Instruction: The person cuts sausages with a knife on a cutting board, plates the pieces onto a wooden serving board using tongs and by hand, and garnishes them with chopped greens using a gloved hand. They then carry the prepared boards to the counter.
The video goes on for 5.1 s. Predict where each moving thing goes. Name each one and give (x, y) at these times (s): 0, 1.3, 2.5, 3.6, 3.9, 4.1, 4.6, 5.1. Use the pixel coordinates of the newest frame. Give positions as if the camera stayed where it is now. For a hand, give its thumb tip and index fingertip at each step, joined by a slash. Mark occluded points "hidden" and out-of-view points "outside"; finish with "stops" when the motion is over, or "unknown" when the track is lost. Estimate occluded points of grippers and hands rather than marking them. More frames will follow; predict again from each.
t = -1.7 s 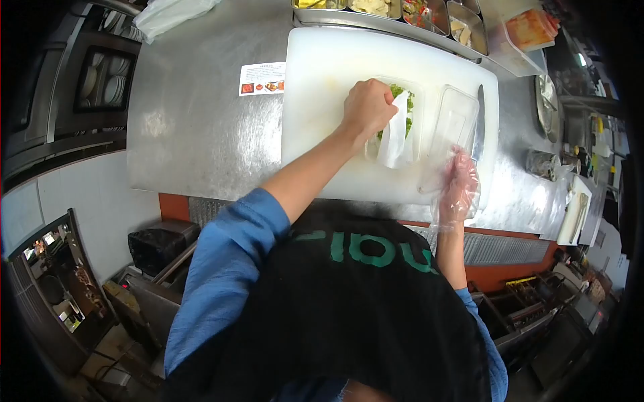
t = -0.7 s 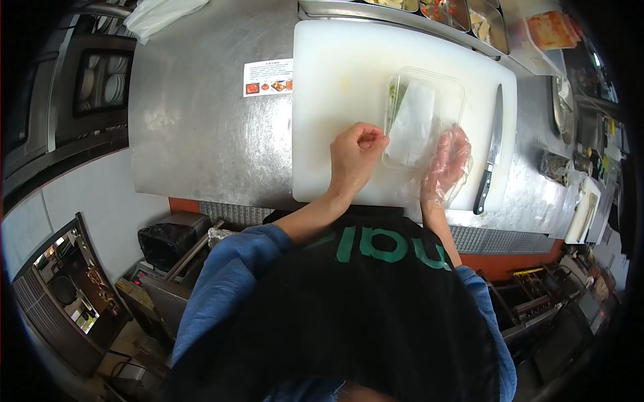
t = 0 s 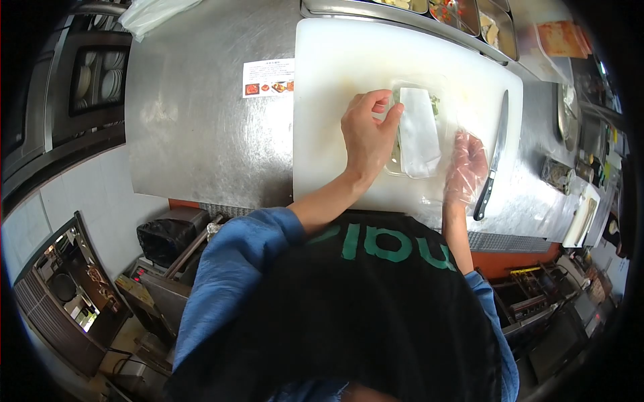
clear plastic container of greens: (415, 130) (409, 134) (390, 132) (205, 156) (191, 53) (221, 21) (228, 4) (228, 4)
clear plastic lid: (427, 131) (411, 132) (390, 131) (205, 154) (193, 50) (224, 19) (230, 2) (230, 2)
white paper liner sheet: (419, 131) (404, 133) (390, 130) (196, 154) (184, 54) (217, 19) (226, 6) (226, 6)
printed card with food photos: (270, 77) (270, 77) (270, 77) (270, 77) (270, 77) (270, 77) (267, 95) (112, 210)
left hand: (399, 108)/(387, 93) (384, 137)/(380, 122) (410, 167)/(411, 110) (174, 163)/(190, 167) (165, 73)/(184, 76) (190, 37)/(206, 47) (248, 100)/(250, 103) (109, 236)/(112, 229)
right hand: (461, 134)/(458, 136) (453, 118)/(467, 96) (422, 110)/(414, 80) (242, 128)/(243, 134) (262, 91)/(266, 61) (274, 90)/(272, 60) (266, 108)/(253, 69) (100, 202)/(109, 198)

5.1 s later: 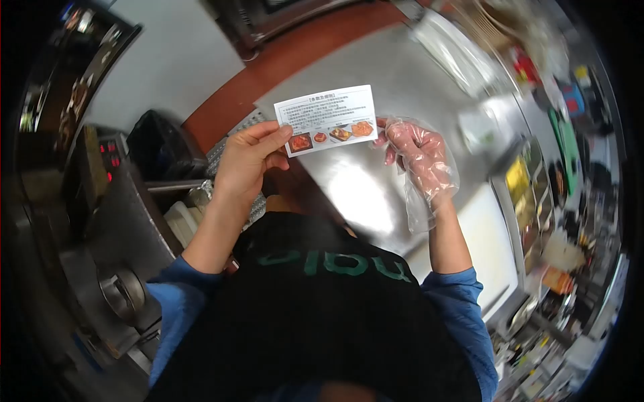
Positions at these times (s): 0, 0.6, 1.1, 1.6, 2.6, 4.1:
printed card with food photos: (326, 120) (270, 71) (159, 82) (88, 63) (103, 85) hidden
left hand: (287, 129)/(293, 127) (246, 123)/(248, 116) (161, 111)/(165, 110) (129, 138)/(132, 135) (101, 143)/(101, 152) (249, 219)/(246, 223)
right hand: (391, 126)/(379, 130) (315, 49)/(317, 61) (180, 54)/(179, 58) (92, 50)/(97, 47) (104, 75)/(106, 73) (120, 214)/(133, 203)

